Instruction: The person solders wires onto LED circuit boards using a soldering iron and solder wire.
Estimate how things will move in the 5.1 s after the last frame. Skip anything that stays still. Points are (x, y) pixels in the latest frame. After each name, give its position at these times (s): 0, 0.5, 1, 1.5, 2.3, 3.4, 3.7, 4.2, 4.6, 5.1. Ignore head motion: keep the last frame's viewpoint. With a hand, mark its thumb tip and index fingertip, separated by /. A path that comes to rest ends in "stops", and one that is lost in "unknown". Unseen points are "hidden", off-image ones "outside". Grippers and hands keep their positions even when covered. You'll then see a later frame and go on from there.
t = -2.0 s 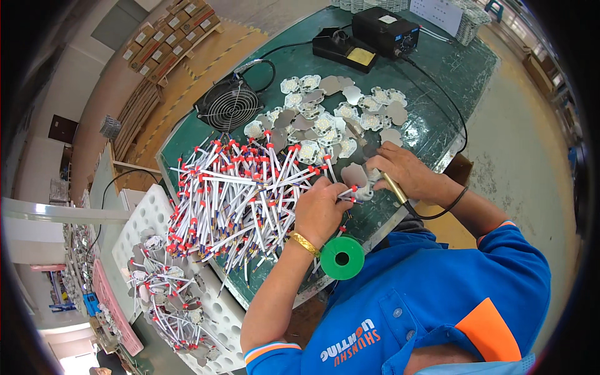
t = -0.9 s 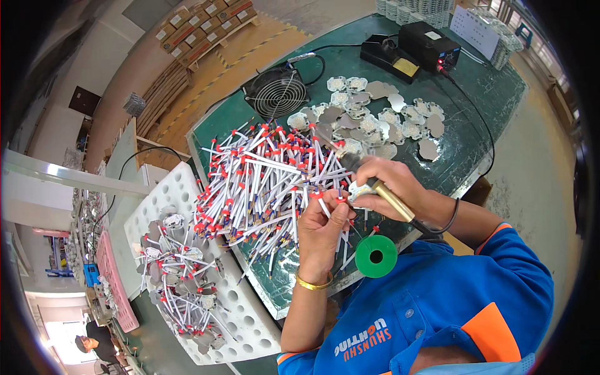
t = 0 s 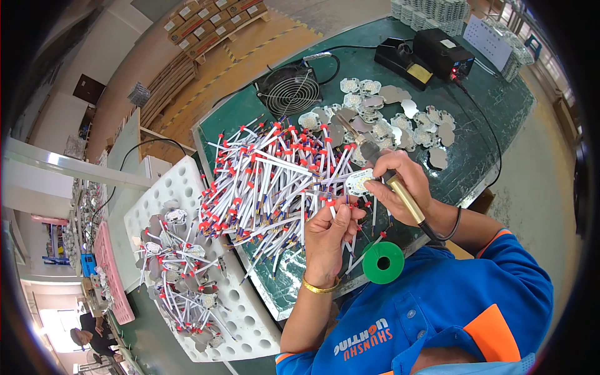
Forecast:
soldering iron: (388, 174) (383, 188) (394, 187) (373, 190) (411, 200) (425, 238) (421, 238) (427, 223) (429, 235) (429, 236)
white LED board: (360, 182) (361, 196) (369, 197) (354, 205) (337, 209) (344, 208) (345, 205) (350, 207) (349, 213) (349, 213)
bunch of white wires with red caps: (333, 210) (334, 213) (333, 221) (328, 221) (318, 232) (326, 232) (327, 230) (330, 229) (329, 235) (329, 236)
left hand: (344, 205)/(353, 199) (349, 209)/(356, 204) (355, 215)/(355, 210) (351, 219)/(344, 229) (336, 226)/(336, 226) (344, 227)/(342, 227) (344, 223)/(341, 227) (349, 226)/(347, 226) (348, 232)/(348, 232) (348, 232)/(348, 232)
right hand: (370, 184)/(378, 172) (378, 200)/(379, 195) (382, 200)/(384, 188) (366, 204)/(363, 190) (404, 231)/(406, 209) (418, 239)/(414, 241) (415, 240)/(410, 242) (429, 226)/(420, 226) (430, 238)/(420, 241) (428, 239)/(420, 241)

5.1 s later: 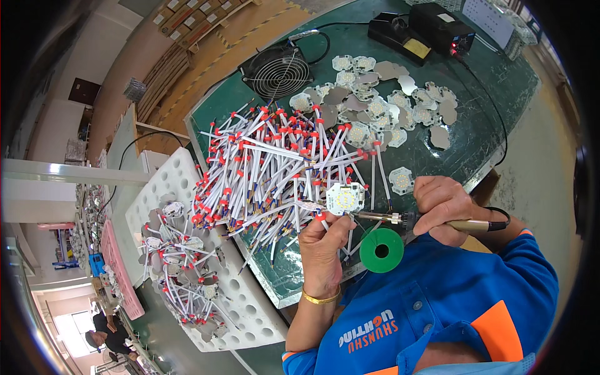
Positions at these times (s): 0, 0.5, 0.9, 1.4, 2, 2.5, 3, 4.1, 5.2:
soldering iron: (429, 223) (429, 227) (422, 234) (420, 197) (383, 196) (390, 202) (415, 206) (424, 233) (423, 220)
white LED board: (345, 198) (344, 198) (342, 196) (351, 195) (357, 202) (363, 204) (361, 208) stops
left hand: (344, 218)/(344, 218) (344, 219)/(344, 220) (342, 215)/(340, 217) (350, 216)/(349, 218) (344, 213)/(346, 199) (348, 214)/(349, 202) (344, 217)/(344, 207) stops
right hand: (429, 227)/(419, 229) (424, 230)/(416, 234) (418, 231)/(410, 238) (406, 201)/(403, 196) (372, 204)/(373, 201) (374, 213)/(382, 208) (408, 222)/(409, 212) (419, 239)/(411, 234) (416, 222)/(410, 225)

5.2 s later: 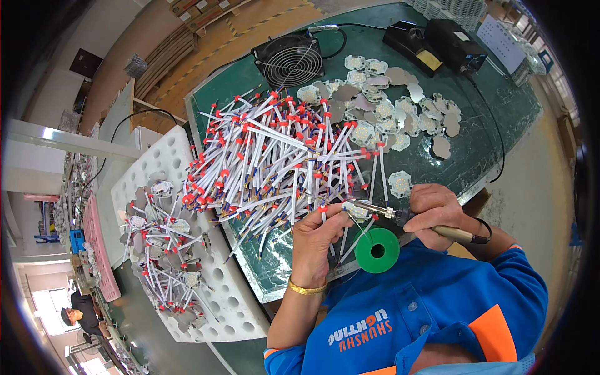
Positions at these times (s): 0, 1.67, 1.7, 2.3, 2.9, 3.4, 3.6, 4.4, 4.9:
soldering iron: (422, 223) (398, 188) (400, 187) (412, 185) (414, 187) (416, 177) (412, 176) (402, 172) (397, 196)
white LED board: (357, 209) (371, 202) (373, 202) (343, 180) (369, 196) (305, 171) (298, 164) hidden hidden
white LED board: (399, 184) hidden hidden (400, 184) (405, 188) (399, 183) (395, 183) (377, 182) (371, 198)
bunch of white wires with red caps: (324, 216) (343, 200) (343, 201) (324, 206) (362, 212) (320, 196) (313, 194) (333, 202) (337, 206)
left hand: (341, 213)/(342, 205) (351, 196)/(361, 203) (348, 196)/(358, 205) (339, 203)/(341, 199) (366, 222)/(362, 209) (336, 197)/(335, 185) (324, 195)/(326, 176) (355, 205)/(356, 193) (359, 206)/(358, 194)
right hand: (414, 225)/(409, 227) (379, 195)/(385, 185) (383, 191)/(388, 181) (406, 198)/(407, 180) (404, 196)/(410, 183) (401, 185)/(409, 170) (394, 184)/(403, 167) (378, 187)/(390, 163) (382, 204)/(388, 198)

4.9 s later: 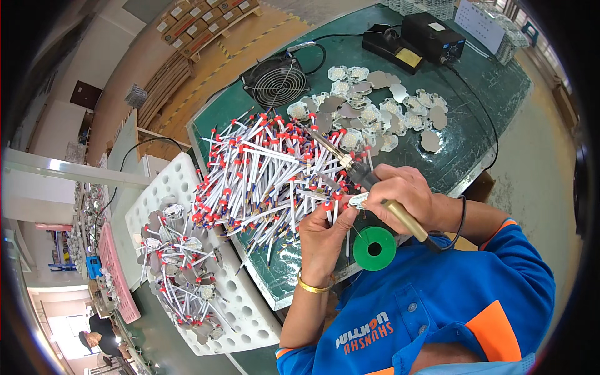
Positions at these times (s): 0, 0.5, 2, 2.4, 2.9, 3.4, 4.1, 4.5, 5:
soldering iron: (382, 195) (369, 180) (417, 207) (421, 230) stops
white LED board: (360, 201) (353, 192) (341, 199) (346, 203) stops
bunch of white wires with red caps: (333, 212) (321, 208) (320, 218) stops
left hand: (353, 209)/(351, 198) (343, 206)/(339, 194) (336, 214)/(337, 215) (338, 219)/(339, 218) stops
right hand: (372, 205)/(372, 198) (358, 197)/(356, 179) (412, 233)/(411, 213) (420, 244)/(410, 231) (414, 234)/(406, 231) stops

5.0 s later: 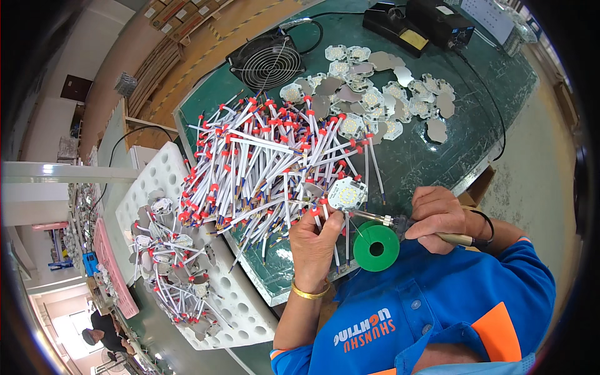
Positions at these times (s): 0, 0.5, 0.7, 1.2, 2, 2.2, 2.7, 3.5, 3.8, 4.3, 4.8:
soldering iron: (424, 231) (422, 230) (420, 234) (417, 198) (369, 197) (369, 201) (374, 196) (419, 210) (428, 232) stops
white LED board: (347, 195) (347, 193) (347, 194) (350, 197) (345, 202) (342, 202) (351, 201) (360, 217) (360, 220) (359, 221) hidden
bunch of white wires with red caps: (322, 214) (322, 213) (321, 212) (323, 214) (317, 215) (315, 215) (321, 211) (329, 221) (329, 225) (327, 226) hidden
left hand: (338, 213)/(340, 213) (338, 211)/(339, 207) (336, 211)/(339, 208) (339, 216)/(341, 212) (338, 214)/(333, 201) (336, 214)/(330, 198) (337, 212)/(336, 198) (345, 221)/(344, 215) stops
right hand: (417, 229)/(411, 232) (418, 228)/(410, 234) (414, 229)/(407, 235) (420, 207)/(409, 207) (360, 200)/(354, 199) (363, 204)/(355, 203) (359, 205)/(366, 201) (409, 219)/(411, 213) (426, 237)/(414, 235) (423, 229)/(414, 237) (422, 229)/(413, 238)

